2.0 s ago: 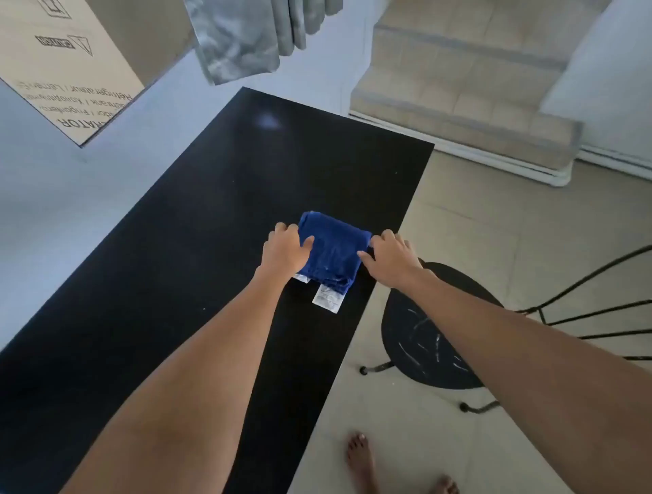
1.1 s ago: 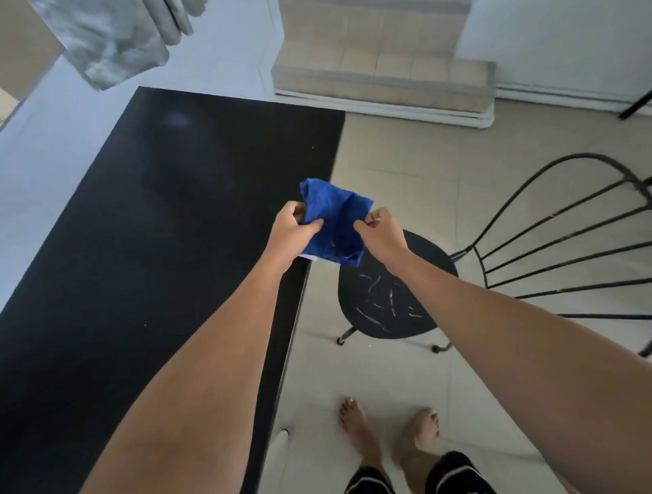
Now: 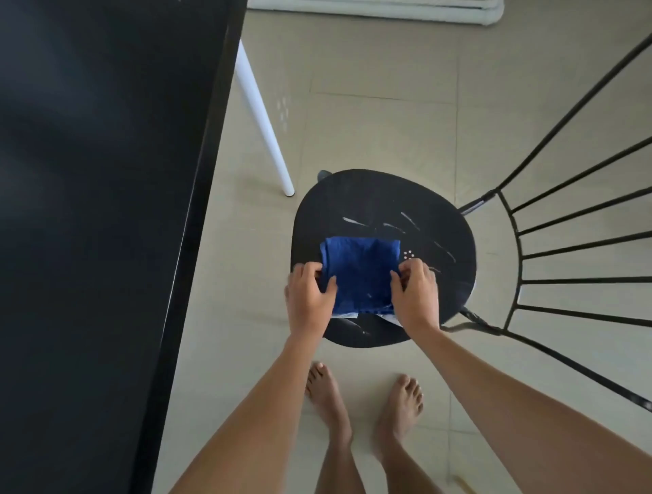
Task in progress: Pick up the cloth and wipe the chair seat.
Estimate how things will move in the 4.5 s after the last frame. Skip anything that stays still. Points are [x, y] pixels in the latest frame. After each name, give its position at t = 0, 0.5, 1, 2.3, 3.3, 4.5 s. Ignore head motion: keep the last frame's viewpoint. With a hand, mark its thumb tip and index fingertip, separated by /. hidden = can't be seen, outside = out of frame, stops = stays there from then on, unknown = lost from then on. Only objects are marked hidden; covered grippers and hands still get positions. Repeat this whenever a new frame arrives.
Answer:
blue cloth: [361, 275] [359, 275] [379, 264] [366, 238] [392, 255] [378, 196]
left hand: [331, 279]/[324, 274] [311, 257]/[306, 229] [323, 249]/[316, 222] [309, 248]/[306, 220] [332, 194]/[339, 167] [322, 217]/[319, 191]
right hand: [397, 274]/[399, 274] [340, 277]/[356, 246] [357, 261]/[381, 234] [342, 239]/[348, 209] [366, 258]/[373, 225] [352, 193]/[364, 166]

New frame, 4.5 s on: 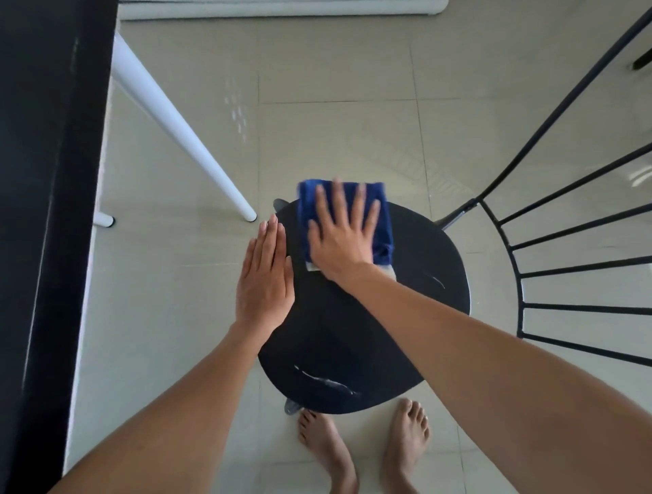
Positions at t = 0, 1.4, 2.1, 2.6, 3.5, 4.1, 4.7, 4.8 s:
blue cloth: [345, 223] [404, 267] [356, 296] [374, 333] [361, 359] [412, 351] [418, 316] [418, 315]
left hand: [283, 258]/[275, 226] [293, 268]/[285, 234] [285, 277]/[284, 242] [282, 275]/[283, 242] [284, 277]/[281, 242] [319, 291]/[305, 256] [338, 254]/[333, 215] [349, 239]/[348, 199]
right hand: [315, 225]/[324, 189] [375, 275]/[381, 237] [321, 296]/[336, 257] [340, 331]/[352, 292] [337, 379]/[331, 334] [386, 359]/[393, 319] [389, 306]/[412, 273] [387, 305]/[411, 272]

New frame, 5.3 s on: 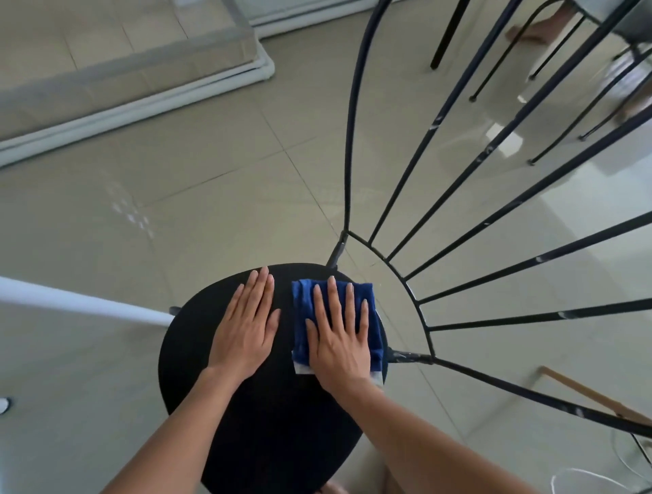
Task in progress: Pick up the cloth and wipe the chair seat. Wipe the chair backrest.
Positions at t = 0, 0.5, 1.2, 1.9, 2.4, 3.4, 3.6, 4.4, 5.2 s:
blue cloth: [336, 326] [327, 292] [388, 360] [385, 373] [381, 389] [379, 350] [378, 369] [375, 367] [441, 208]
left hand: [273, 311]/[264, 276] [271, 310]/[265, 277] [296, 349]/[274, 318] [297, 355]/[275, 325] [298, 356]/[276, 326] [298, 356]/[276, 326] [298, 355]/[277, 326] [312, 327]/[286, 292] outside
right hand: [314, 321]/[324, 287] [305, 289]/[311, 258] [376, 369]/[377, 333] [366, 382]/[373, 341] [364, 401]/[376, 359] [354, 360]/[371, 317] [337, 407]/[363, 344] [356, 369]/[342, 341] [471, 181]/[480, 136]

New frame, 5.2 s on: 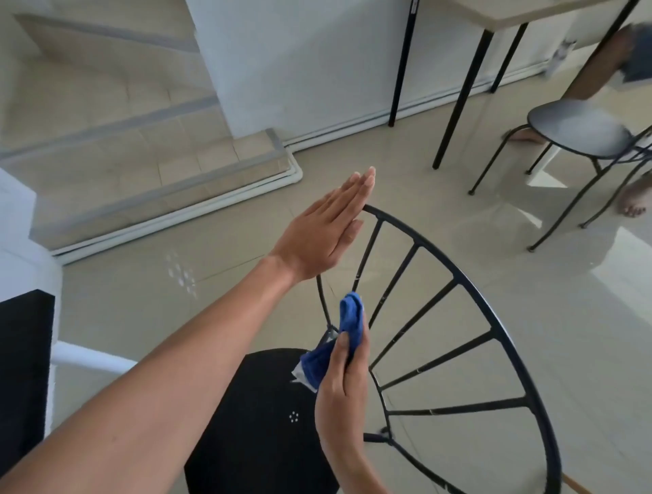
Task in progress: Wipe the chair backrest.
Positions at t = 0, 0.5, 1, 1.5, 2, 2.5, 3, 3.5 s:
blue cloth: [332, 344] [355, 259] [359, 266] [346, 289] [379, 270] [399, 303] [402, 300] [419, 290]
left hand: [356, 218]/[366, 179] [346, 215]/[371, 181] [354, 221]/[367, 182] [354, 220]/[367, 179] [350, 218]/[366, 181] [350, 221]/[367, 178] [368, 218]/[385, 176] [382, 217]/[392, 180]
right hand: [346, 331]/[360, 302] [351, 244]/[392, 236] [354, 245]/[393, 237] [347, 282]/[361, 266] [352, 281]/[375, 247] [368, 326]/[354, 277] [380, 326]/[356, 289] [395, 317]/[368, 277]

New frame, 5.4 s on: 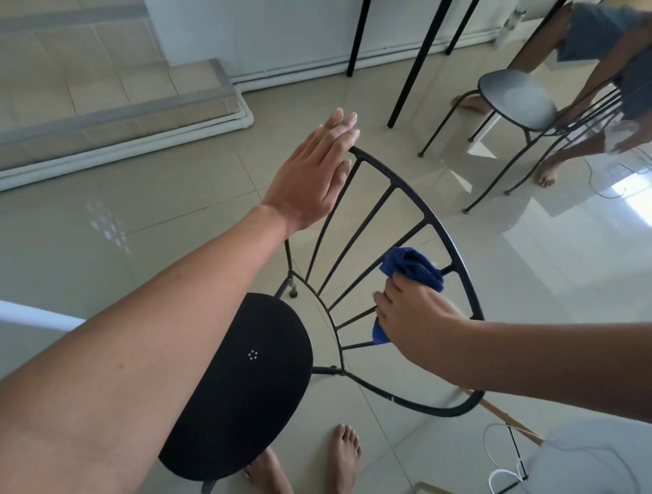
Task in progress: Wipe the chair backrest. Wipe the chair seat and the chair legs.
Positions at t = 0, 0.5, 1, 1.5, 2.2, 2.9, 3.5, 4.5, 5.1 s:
blue cloth: [407, 283] [402, 290] [397, 296] [392, 301] [401, 304] [421, 388] [423, 382] [255, 381] [242, 371]
left hand: [346, 158]/[351, 129] [402, 177]/[401, 144] [414, 192]/[407, 161] [400, 219]/[399, 170] [355, 352]/[343, 322] [355, 368]/[344, 339] [353, 370]/[345, 340] [192, 436]/[172, 411] [176, 404]/[160, 383]

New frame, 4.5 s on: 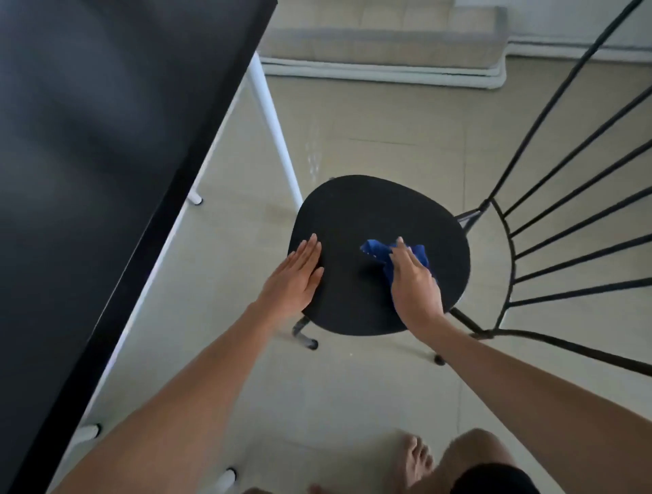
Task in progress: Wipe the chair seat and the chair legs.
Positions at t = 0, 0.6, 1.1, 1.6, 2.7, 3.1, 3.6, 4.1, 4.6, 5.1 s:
blue cloth: [399, 261] [384, 255] [370, 254] [371, 265] [324, 297] [323, 303] [308, 347] [306, 336] [305, 331] [308, 341]
left hand: [320, 267]/[315, 242] [318, 243]/[317, 218] [314, 240]/[314, 219] [359, 244]/[351, 220] [314, 291]/[319, 270] [317, 297]/[316, 273] [299, 344]/[298, 325] [302, 328]/[297, 306] [301, 321]/[301, 301] [291, 333]/[295, 315]
right hand: [396, 264]/[393, 241] [356, 256]/[349, 237] [343, 260]/[337, 235] [400, 239]/[399, 215] [345, 246]/[347, 223] [338, 251]/[340, 228] [305, 280]/[303, 254] [294, 287]/[291, 261] stops

